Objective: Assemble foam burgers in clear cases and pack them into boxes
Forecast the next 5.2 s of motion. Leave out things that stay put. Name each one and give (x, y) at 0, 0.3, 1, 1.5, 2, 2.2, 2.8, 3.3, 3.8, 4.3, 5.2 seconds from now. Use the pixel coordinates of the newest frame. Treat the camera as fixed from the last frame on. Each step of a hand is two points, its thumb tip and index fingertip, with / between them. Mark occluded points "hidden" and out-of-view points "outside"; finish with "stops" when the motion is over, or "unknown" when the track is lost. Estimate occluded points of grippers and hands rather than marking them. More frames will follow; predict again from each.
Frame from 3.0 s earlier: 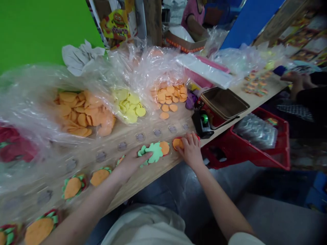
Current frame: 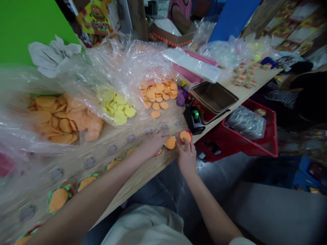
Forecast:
orange foam bun slice: (185, 136) (185, 137) (183, 137) (183, 138) (202, 146) (203, 146) (196, 139) (196, 139) (186, 133) (185, 134) (186, 130)
green foam lettuce leaf: hidden (161, 135) (167, 133) (171, 128) (191, 138) (191, 139) (188, 135) (186, 134) (183, 134) stops
left hand: (162, 140)/(171, 137) (160, 136)/(165, 131) (168, 132)/(167, 128) (170, 129)/(170, 126) (192, 144)/(197, 142) (188, 148)/(195, 143) (186, 137)/(185, 131) (183, 132)/(183, 130) (179, 137)/(183, 130) (184, 141)/(186, 129) (186, 130)/(185, 128)
right hand: (182, 152)/(177, 141) (189, 142)/(187, 135) (184, 138)/(186, 135) (184, 139)/(186, 136) (209, 143)/(207, 141) (209, 143)/(208, 141) (203, 136)/(200, 134) (201, 136)/(199, 134) (193, 136)/(193, 130) (190, 140)/(193, 133) (204, 141)/(205, 135)

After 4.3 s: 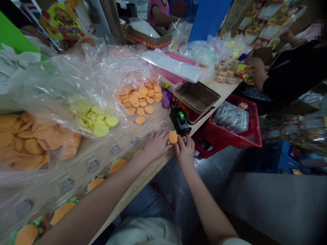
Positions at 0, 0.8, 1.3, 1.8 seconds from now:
orange foam bun slice: (173, 137) (172, 134) (146, 156) (99, 196)
left hand: (171, 146)/(172, 133) (171, 135)/(170, 133) unknown
right hand: (177, 144)/(179, 136) (191, 144)/(191, 137) (152, 114)/(152, 115) unknown

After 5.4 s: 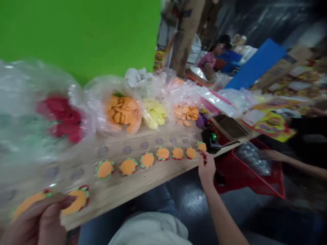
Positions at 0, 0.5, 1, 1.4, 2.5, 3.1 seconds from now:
white cloth: (138, 76) (138, 76) (132, 77) (179, 77) (208, 169) (210, 179)
right hand: (201, 157)/(199, 152) (177, 140)/(173, 141) (132, 70)/(136, 70) (184, 68)/(187, 65) (215, 181)/(206, 173) (221, 189)/(217, 180)

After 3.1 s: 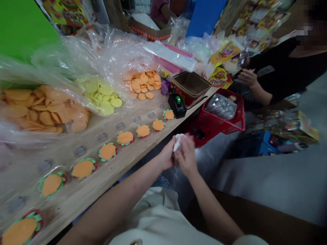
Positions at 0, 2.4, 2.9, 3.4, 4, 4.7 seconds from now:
white cloth: (178, 144) (146, 126) (87, 86) (32, 49) stops
foam burger in clear case: outside outside outside outside outside (20, 239)
left hand: (173, 136)/(185, 145) (114, 142)/(139, 141) unknown
right hand: (183, 150)/(182, 143) (137, 128)/(143, 113) unknown

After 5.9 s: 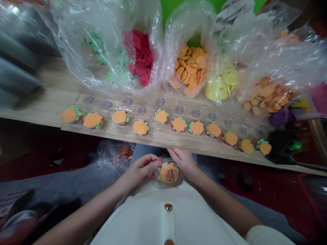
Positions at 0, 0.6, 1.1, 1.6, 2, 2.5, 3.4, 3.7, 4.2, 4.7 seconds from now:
foam burger in clear case: (168, 173) (168, 168) (167, 152) (174, 142) (178, 146) (169, 165) (170, 167) (176, 174) (177, 181) (188, 140)
left hand: (162, 164)/(161, 165) (162, 157)/(162, 159) (172, 157)/(169, 141) (178, 145)/(173, 132) (177, 140)/(173, 134) (168, 151)/(166, 153) (167, 156)/(167, 154) (172, 170)/(171, 164) (177, 173)/(179, 172) (189, 138)/(189, 130)
right hand: (169, 150)/(173, 161) (170, 146)/(172, 157) (176, 136)/(176, 147) (182, 125)/(182, 135) (184, 129)/(183, 140) (178, 147)/(174, 155) (180, 150)/(178, 159) (177, 167)/(183, 170) (179, 174)/(180, 178) (195, 148)/(189, 157)

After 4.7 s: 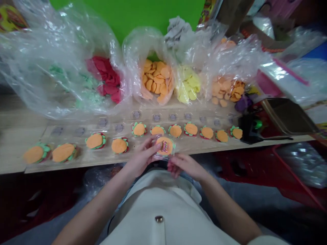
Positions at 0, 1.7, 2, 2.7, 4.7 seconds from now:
foam burger in clear case: (165, 146) (179, 124) (170, 125) (162, 125) outside
left hand: (162, 145)/(163, 137) (175, 122)/(175, 118) (164, 124)/(166, 121) (158, 126)/(156, 119) (7, 163)/(7, 169)
right hand: (172, 152)/(170, 163) (258, 138)/(254, 139) (261, 131)/(256, 129) (176, 138)/(174, 143) (111, 174)/(110, 178)

